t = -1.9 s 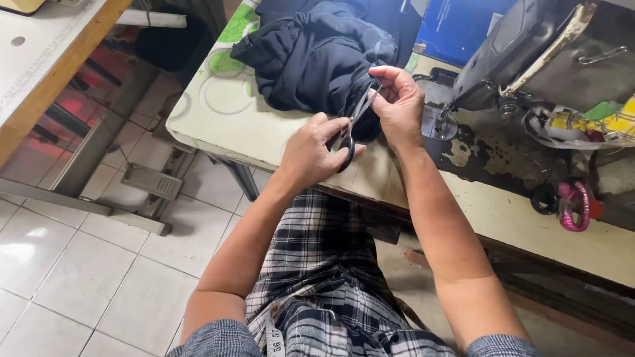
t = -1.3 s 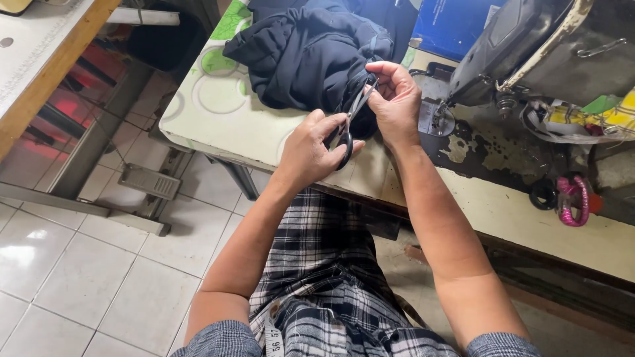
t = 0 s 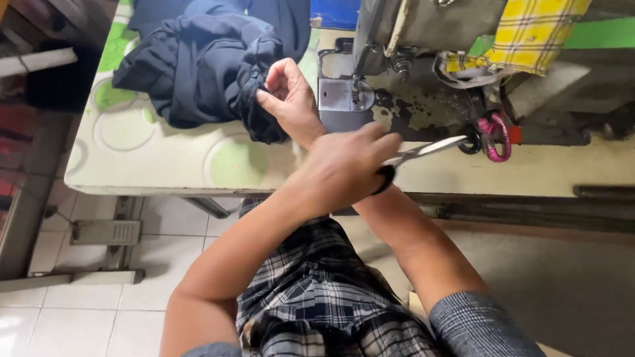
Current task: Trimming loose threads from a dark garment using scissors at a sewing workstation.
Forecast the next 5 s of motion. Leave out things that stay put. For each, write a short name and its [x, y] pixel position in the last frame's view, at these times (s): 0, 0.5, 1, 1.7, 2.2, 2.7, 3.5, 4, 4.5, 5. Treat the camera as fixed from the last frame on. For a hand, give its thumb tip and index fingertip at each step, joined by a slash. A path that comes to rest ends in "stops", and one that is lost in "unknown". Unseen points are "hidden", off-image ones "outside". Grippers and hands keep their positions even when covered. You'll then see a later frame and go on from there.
dark navy garment: [203, 69] [204, 68] [187, 64] [179, 73] [192, 66] [210, 67] [149, 79] [148, 90] [143, 91] [181, 93]
black-handled scissors: [402, 159] [378, 147] stops
left hand: [381, 167]/[379, 157] [346, 120]/[348, 119] [244, 79]/[238, 92] [239, 47]/[228, 46] [252, 77]/[244, 86] [183, 25]/[182, 14] [53, 92]/[17, 60] [91, 117]/[91, 129] [144, 137]/[133, 118] [218, 136]/[225, 122]
right hand: [257, 92]/[270, 85] [268, 85]/[269, 70] [251, 92]/[263, 88] [251, 101]/[266, 110] [282, 52]/[281, 53] [241, 67]/[251, 72] [209, 112]/[193, 75] [175, 23]/[185, 28] [161, 57]/[157, 42] [256, 75]/[265, 65]

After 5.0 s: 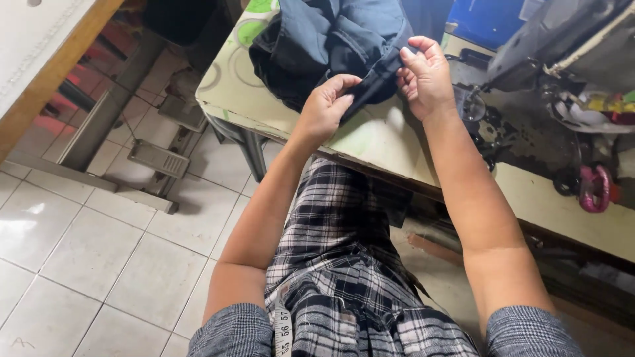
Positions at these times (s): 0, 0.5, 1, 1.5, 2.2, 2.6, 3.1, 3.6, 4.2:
dark navy garment: [332, 48] [338, 57] [336, 43] [341, 33] [346, 45] [340, 40] [342, 35] [345, 36] [350, 38]
left hand: [353, 95]/[364, 84] [367, 101]/[365, 97] [364, 96]/[360, 98] [374, 68]/[377, 52] [372, 95]/[376, 76] [380, 69]/[384, 50] [391, 53]/[392, 51] [394, 57]/[382, 49] [379, 62]/[377, 63]
right hand: [401, 50]/[412, 44] [395, 80]/[411, 49] [394, 37]/[405, 40] [408, 26]/[406, 29] [378, 82]/[392, 72] [387, 70]/[392, 68] [388, 67]/[392, 68] [392, 59]/[395, 62] [385, 65]/[389, 64]

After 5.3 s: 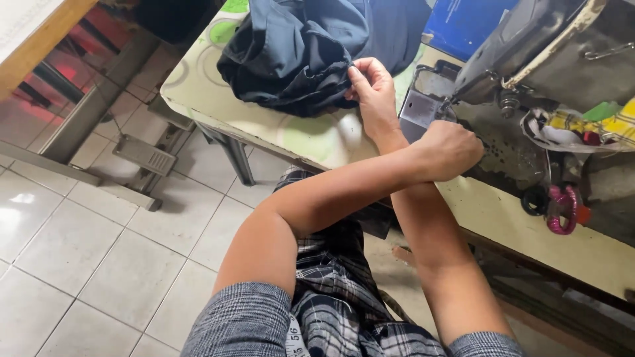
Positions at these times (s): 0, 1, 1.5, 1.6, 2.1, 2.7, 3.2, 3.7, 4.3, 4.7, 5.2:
dark navy garment: [296, 55] [297, 46] [298, 45] [298, 45] [296, 46] [296, 39] [290, 46] [289, 42] [293, 42] stops
black-handled scissors: hidden [334, 105] [335, 103] [335, 103] [335, 103] [309, 59] [322, 51] [302, 51] [305, 47] [321, 93] [326, 109]
left hand: [455, 147]/[454, 166] [340, 129]/[332, 111] [342, 129]/[335, 113] [336, 130]/[336, 114] [331, 127]/[340, 116] [333, 83]/[319, 67] [332, 74]/[327, 62] [332, 71]/[316, 62] [335, 68]/[318, 57] [348, 129]/[330, 105] [346, 139]/[326, 124]

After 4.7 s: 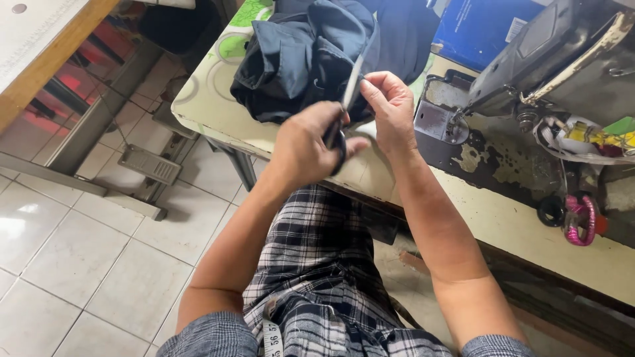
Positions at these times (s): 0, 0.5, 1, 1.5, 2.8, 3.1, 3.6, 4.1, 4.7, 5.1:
dark navy garment: [306, 61] [306, 61] [306, 61] [307, 61] [303, 70] [330, 56] [368, 52] [334, 63] [333, 72] [304, 64]
black-handled scissors: [343, 114] [346, 128] [347, 125] [345, 120] [473, 141] [472, 176] stops
left hand: [365, 145]/[347, 122] [362, 154]/[341, 139] [362, 150]/[345, 137] [352, 142]/[349, 130] [437, 158]/[453, 134] [483, 160]/[479, 161] [539, 171]/[521, 181] [542, 181]/[533, 192] [397, 111]/[403, 96] [345, 93]/[349, 87]
right hand: [361, 82]/[360, 83] [359, 80]/[361, 78] [360, 81]/[362, 79] [364, 85]/[364, 85] [349, 96]/[350, 87] [376, 121]/[378, 112] [399, 95]/[402, 84] [345, 93]/[346, 81] [381, 96]/[379, 96] [353, 88]/[353, 91]

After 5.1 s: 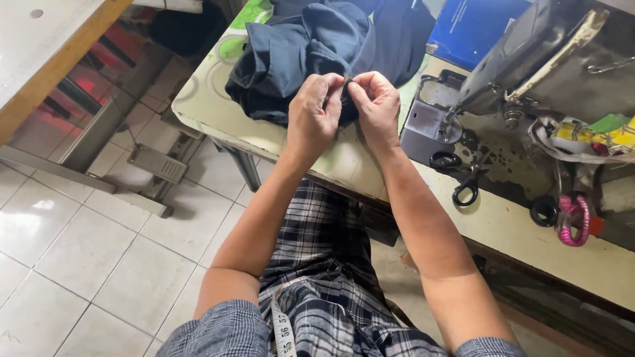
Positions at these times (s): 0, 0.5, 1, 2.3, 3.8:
left hand: [339, 87]/[343, 81] [335, 84]/[340, 79] [338, 88]/[342, 84] [334, 91]/[335, 87] [327, 91]/[328, 90]
right hand: [350, 82]/[350, 85] [348, 80]/[346, 81] [347, 79]/[347, 82] [340, 87]/[339, 86] [339, 90]/[337, 91]

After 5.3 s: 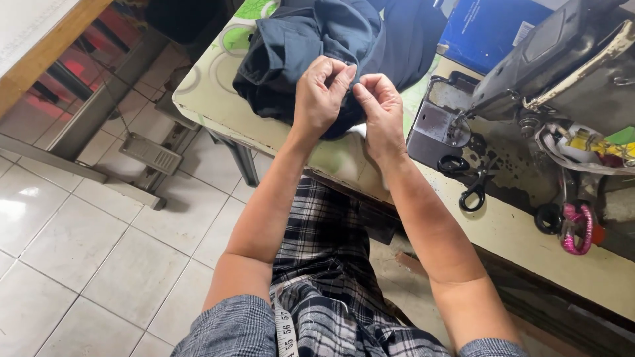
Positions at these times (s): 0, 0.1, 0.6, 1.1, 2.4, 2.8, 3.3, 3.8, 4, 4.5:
left hand: [352, 68]/[349, 82] [354, 69]/[351, 82] [333, 89]/[341, 69] [339, 92]/[342, 85] [338, 101]/[344, 96] [336, 98]/[343, 92] [339, 96]/[345, 91] [340, 97]/[343, 94] [337, 94]/[340, 91] [333, 93]/[341, 84]
right hand: [355, 86]/[361, 90] [359, 86]/[363, 89] [352, 87]/[354, 90] [350, 88]/[350, 87] [344, 89]/[346, 87] [347, 89]/[349, 87] [345, 90]/[347, 89] [343, 92]/[346, 91] [343, 93]/[346, 92] [353, 87]/[353, 85]

